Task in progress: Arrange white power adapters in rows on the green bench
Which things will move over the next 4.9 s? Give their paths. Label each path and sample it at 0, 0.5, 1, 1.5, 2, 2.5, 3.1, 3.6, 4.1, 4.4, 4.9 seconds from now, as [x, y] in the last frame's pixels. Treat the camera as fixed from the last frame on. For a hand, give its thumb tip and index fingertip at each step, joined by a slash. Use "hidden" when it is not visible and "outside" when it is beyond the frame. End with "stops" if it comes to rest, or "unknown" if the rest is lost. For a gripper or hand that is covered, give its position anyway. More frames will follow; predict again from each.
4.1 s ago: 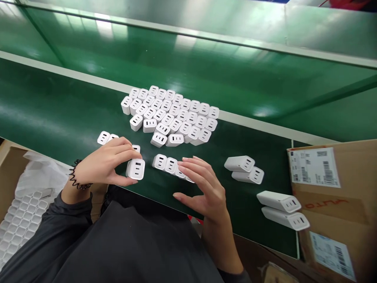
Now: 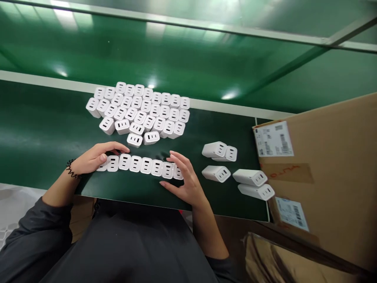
right hand: [162, 180]/[171, 156] [166, 176]/[178, 154] [166, 178]/[179, 154] [167, 176]/[181, 155] [168, 175]/[182, 157] [168, 174]/[172, 158] [168, 174]/[165, 171] [168, 175]/[171, 172] [170, 179]/[176, 160] [170, 175]/[173, 161] [175, 174]/[179, 160]

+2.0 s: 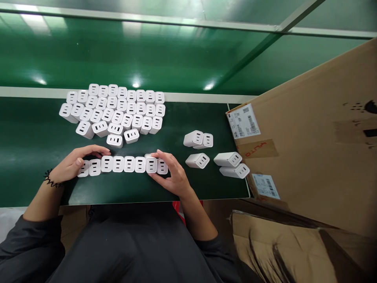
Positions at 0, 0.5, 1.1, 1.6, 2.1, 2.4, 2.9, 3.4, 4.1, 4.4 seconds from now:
white power adapter: [197, 160] [197, 160] [197, 160] [197, 160] [197, 160] [197, 160] [197, 160] [197, 160] [173, 155] [163, 149]
left hand: [81, 160]/[108, 151] [82, 160]/[108, 151] [82, 160]/[108, 151] [83, 160]/[109, 151] [80, 160]/[108, 151] [79, 161]/[107, 151] [80, 161]/[107, 151] [74, 160]/[101, 149] [102, 174]/[112, 155] [120, 174]/[126, 159]
right hand: [151, 171]/[158, 151] [151, 170]/[150, 154] [151, 170]/[147, 167] [150, 171]/[152, 167] [152, 174]/[153, 155] [153, 170]/[151, 157] [156, 168]/[157, 155] [194, 164]/[210, 151] [172, 158]/[179, 142] [161, 156]/[163, 136]

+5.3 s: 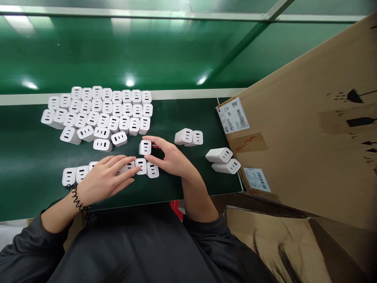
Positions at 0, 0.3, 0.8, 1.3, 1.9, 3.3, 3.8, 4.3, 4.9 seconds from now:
white power adapter: [145, 147] [148, 146] [167, 135] stops
white power adapter: [184, 137] [184, 137] [180, 137] [165, 144] [167, 141] [175, 134] stops
white power adapter: [196, 138] [196, 138] [196, 138] [196, 138] [196, 138] [196, 138] [186, 141] [182, 145] [171, 147]
left hand: [131, 178]/[140, 168] [130, 177]/[140, 168] [129, 177]/[139, 167] [130, 177]/[140, 167] [129, 176]/[139, 167] [118, 172]/[127, 157] [110, 166]/[117, 153] stops
right hand: [147, 155]/[141, 138] [147, 155]/[143, 139] [179, 140]/[177, 128] [162, 145]/[155, 132] [162, 146]/[158, 133] [181, 136]/[183, 118] [181, 147]/[180, 126] [178, 145]/[178, 124] [162, 151]/[164, 133]

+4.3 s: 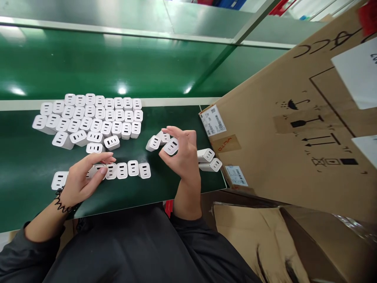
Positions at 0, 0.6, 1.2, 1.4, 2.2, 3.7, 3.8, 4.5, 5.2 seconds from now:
white power adapter: [163, 137] [163, 137] [163, 137] [163, 137] [163, 137] [163, 137] [163, 137] [182, 135] [196, 139]
white power adapter: [171, 147] [160, 149] [141, 151] [140, 152] [136, 156] [135, 158] [135, 158] [160, 145] [175, 141]
left hand: [104, 168]/[111, 154] [105, 169]/[112, 155] [112, 170]/[121, 161] [115, 171]/[122, 164] [120, 178]/[128, 173] [120, 177]/[127, 171] [120, 177]/[127, 171] [120, 176]/[126, 172] [95, 174]/[109, 165]
right hand: [167, 148]/[165, 128] [153, 153]/[153, 136] [138, 154]/[135, 145] [137, 155]/[134, 145] [140, 154]/[134, 151] [130, 168]/[130, 156] [130, 167]/[131, 157] [160, 144]/[156, 141] [135, 186]/[124, 164]

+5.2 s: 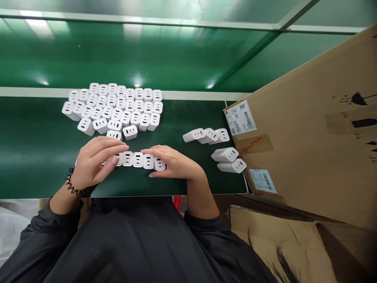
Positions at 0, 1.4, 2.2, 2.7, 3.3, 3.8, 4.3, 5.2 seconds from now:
white power adapter: hidden hidden hidden [86, 180] [100, 188] [50, 216] [52, 205] [54, 188]
white power adapter: hidden [94, 157] [91, 164] [88, 170] [101, 173] [62, 192] [62, 186] [69, 161]
white power adapter: hidden [106, 158] [107, 161] [87, 160] [100, 161] [64, 177] [64, 171] [78, 168]
white power adapter: hidden [116, 159] [117, 159] [82, 147] [95, 149] [55, 169] [52, 166] [66, 153]
left hand: [116, 157]/[130, 149] [107, 167]/[102, 142] [118, 168]/[118, 150] [61, 149]/[91, 138] [80, 148]/[104, 150] [67, 195]/[43, 181] [72, 185]/[65, 156] [74, 167]/[73, 155]
right hand: [150, 175]/[141, 153] [142, 169]/[136, 152] [141, 170]/[135, 151] [143, 174]/[136, 151] [101, 182]/[87, 155] [81, 184]/[65, 172] [71, 189]/[52, 169] [81, 163]/[63, 157]

